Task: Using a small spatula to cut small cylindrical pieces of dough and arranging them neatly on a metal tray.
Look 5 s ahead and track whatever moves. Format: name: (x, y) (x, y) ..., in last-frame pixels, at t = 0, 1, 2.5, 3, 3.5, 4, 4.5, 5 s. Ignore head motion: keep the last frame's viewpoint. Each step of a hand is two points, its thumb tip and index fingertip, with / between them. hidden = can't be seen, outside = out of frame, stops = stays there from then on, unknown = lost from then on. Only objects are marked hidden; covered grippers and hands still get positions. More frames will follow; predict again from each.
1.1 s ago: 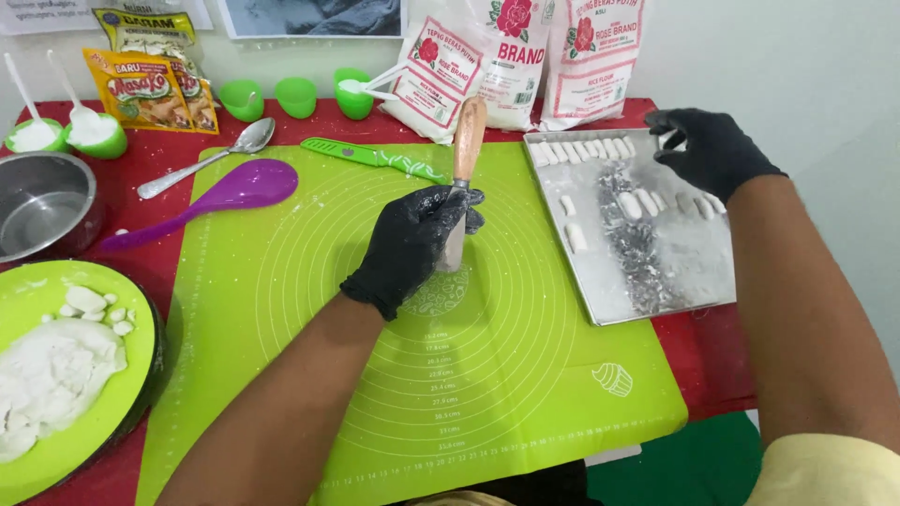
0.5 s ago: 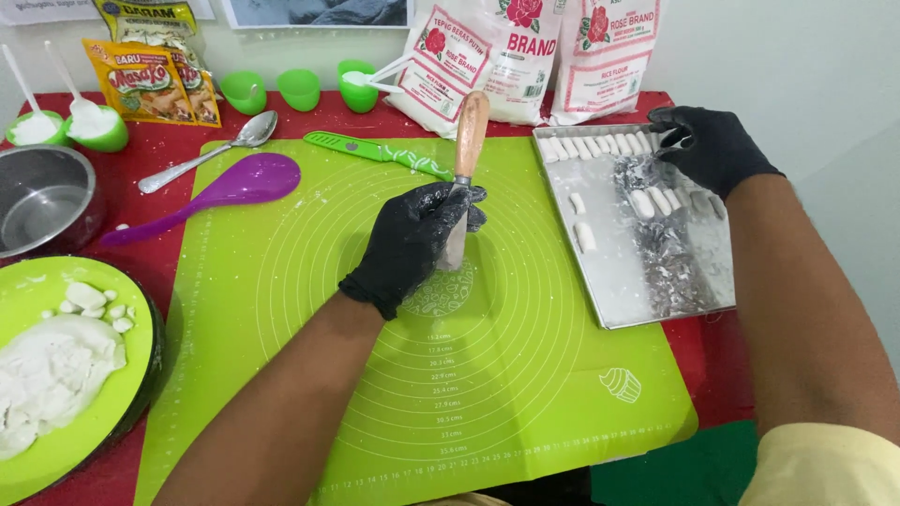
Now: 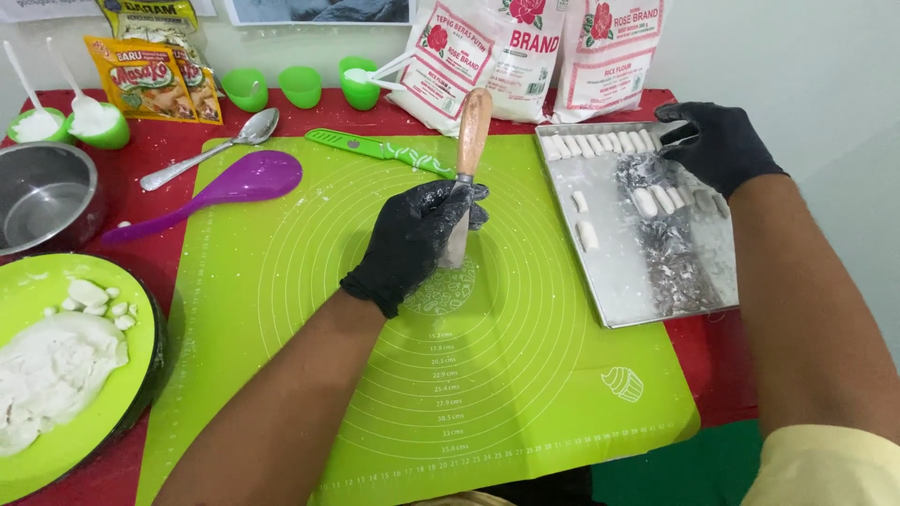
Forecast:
small white dough cylinder: (579, 201) (579, 201) hidden (688, 134) (672, 138) (667, 137) stops
left hand: (466, 194)/(483, 191) (467, 197)/(485, 193) (485, 192)/(487, 189) (471, 196)/(487, 192) (467, 196)/(481, 191) (467, 195)/(483, 191) (468, 197)/(485, 192) (473, 199)/(490, 196)
right hand: (667, 157)/(658, 117) (645, 163)/(642, 137) (577, 194)/(568, 165) (685, 151)/(675, 115) (682, 153)/(669, 121) (680, 152)/(666, 114) (678, 150)/(671, 114) (689, 186)/(677, 156)

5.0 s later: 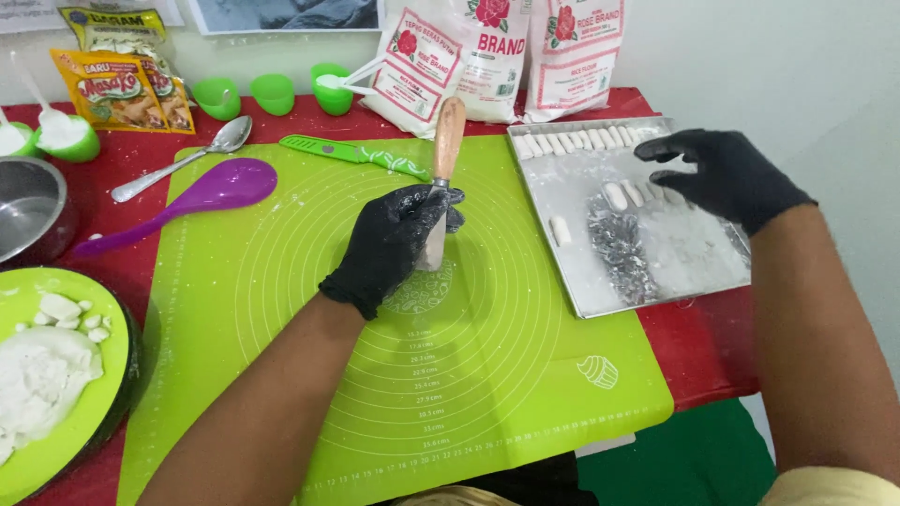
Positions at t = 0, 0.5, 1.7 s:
left hand: (444, 200)/(460, 196) (440, 202)/(459, 199) (458, 204)/(463, 214)
right hand: (654, 180)/(641, 151) (607, 222)/(592, 186) (571, 242)/(558, 222)

